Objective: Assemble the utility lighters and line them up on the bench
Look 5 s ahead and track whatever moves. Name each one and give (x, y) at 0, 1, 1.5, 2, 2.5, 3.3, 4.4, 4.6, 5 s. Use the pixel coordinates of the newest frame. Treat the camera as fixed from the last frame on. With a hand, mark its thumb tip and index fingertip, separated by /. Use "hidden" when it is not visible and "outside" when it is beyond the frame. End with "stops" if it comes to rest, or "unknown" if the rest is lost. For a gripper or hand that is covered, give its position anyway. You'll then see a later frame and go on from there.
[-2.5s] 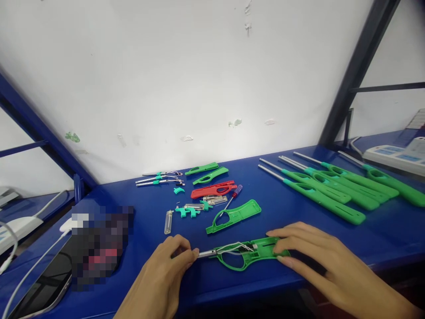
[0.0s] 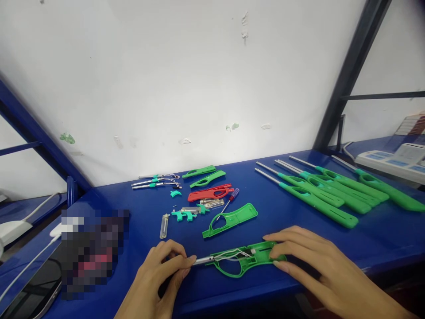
metal nozzle tube with wires: (201, 261) (173, 274) (157, 282) (156, 282) (155, 282) (157, 284) (196, 263) (194, 264) (199, 264)
right hand: (278, 266)/(270, 260) (270, 258)/(260, 249) (255, 253)/(247, 254) (255, 252)/(251, 256) (252, 261)/(250, 263) (252, 265)/(249, 266) stops

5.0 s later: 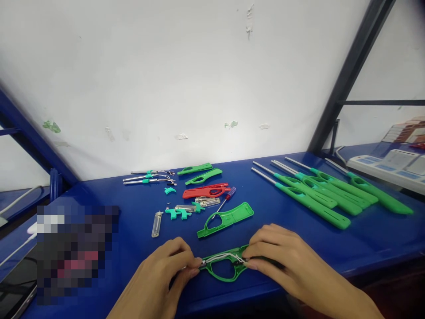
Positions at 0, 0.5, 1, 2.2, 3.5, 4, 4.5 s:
metal nozzle tube with wires: (193, 265) (194, 265) (189, 264) (217, 257) (150, 272) (152, 272) (150, 275)
teal plastic trigger: (172, 213) (172, 213) (172, 213) (207, 256) (233, 267) (236, 268) (237, 269)
left hand: (194, 261)/(199, 276) (195, 263)/(213, 261) (196, 262)/(211, 252) (199, 253)/(208, 250) (215, 262)/(222, 268) (218, 264)/(226, 271) (221, 264)/(229, 270)
right hand: (247, 266)/(243, 268) (246, 265)/(244, 267) (246, 266)/(243, 267) (245, 265)/(242, 266) (247, 265)/(246, 269) (247, 267)/(249, 269) (248, 271)/(254, 274)

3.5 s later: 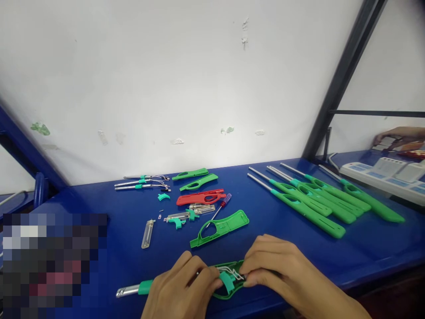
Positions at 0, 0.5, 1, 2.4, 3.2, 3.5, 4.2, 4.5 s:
metal nozzle tube with wires: (137, 289) (139, 289) (137, 293) (159, 278) (162, 273) stops
left hand: (209, 276)/(216, 282) (211, 278)/(220, 286) (215, 279)/(223, 285) (210, 277)/(223, 278) (211, 273)/(226, 271) (206, 274)/(227, 268) (217, 283)/(228, 270) (221, 286)/(228, 271)
right hand: (242, 279)/(241, 284) (242, 282)/(244, 284) (242, 286)/(250, 289) (235, 251)/(235, 259) (245, 284)/(247, 285) (246, 284)/(248, 287) (248, 292)/(248, 289) (246, 295)/(247, 292)

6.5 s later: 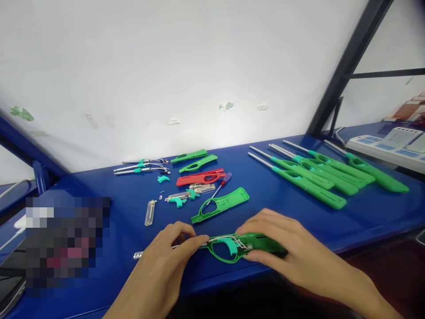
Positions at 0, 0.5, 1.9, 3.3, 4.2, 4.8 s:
left hand: (187, 245)/(211, 238) (181, 246)/(209, 241) (186, 248)/(215, 241) (179, 247)/(218, 238) (178, 248)/(218, 240) (183, 245)/(215, 229)
right hand: (245, 254)/(238, 240) (246, 255)/(238, 241) (246, 255)/(241, 247) (247, 253)/(228, 245) (246, 255)/(233, 246) (249, 248)/(238, 234)

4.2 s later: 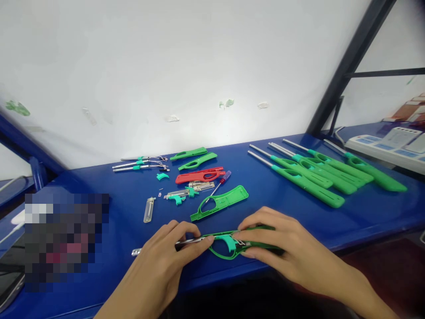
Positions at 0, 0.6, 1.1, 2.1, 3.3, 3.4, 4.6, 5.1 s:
teal plastic trigger: (177, 199) (177, 199) (177, 199) (172, 208) (176, 213) stops
clear fuel tank: (204, 186) (204, 186) (204, 186) (204, 186) (198, 188) (197, 189) (235, 181) (235, 195)
left hand: (177, 245)/(217, 237) (182, 242)/(214, 226) (163, 208)/(170, 200) (171, 210)/(176, 205) (176, 199)/(181, 201) (178, 200)/(184, 203) (187, 180)/(190, 189) (205, 189)/(212, 194)
right hand: (244, 252)/(231, 243) (247, 245)/(237, 232) (250, 242)/(243, 198) (254, 235)/(248, 192) (204, 188)/(204, 191) (205, 188)/(205, 191) (232, 187)/(236, 187) (232, 187)/(226, 186)

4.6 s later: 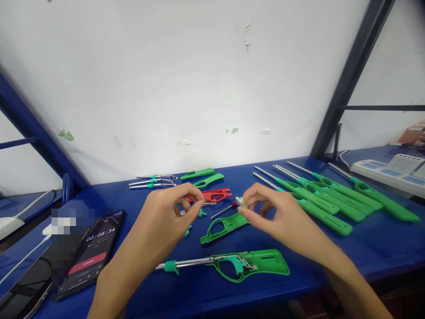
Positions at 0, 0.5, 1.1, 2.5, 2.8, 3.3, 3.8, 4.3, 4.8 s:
metal nozzle tube with wires: (191, 262) (191, 262) (191, 262) (191, 262) (191, 262) (191, 262) (177, 263) (182, 258) (180, 266)
clear fuel tank: (242, 204) (242, 216) (239, 218) (232, 219) (233, 223) (260, 206) (261, 238) (266, 250) (273, 229)
left hand: (201, 201)/(202, 208) (216, 209)/(222, 215) (225, 211)/(219, 216) (230, 211)/(213, 224) (230, 217)/(209, 232) (240, 224)/(240, 230) (224, 262)/(236, 257) (232, 258)/(236, 269) (230, 248)/(236, 258)
right hand: (239, 208)/(242, 208) (239, 209)/(234, 207) (229, 222)/(225, 221) (234, 221)/(225, 214) (234, 224)/(224, 217) (249, 216)/(254, 224) (250, 254)/(249, 248) (251, 248)/(255, 256) (259, 241)/(261, 242)

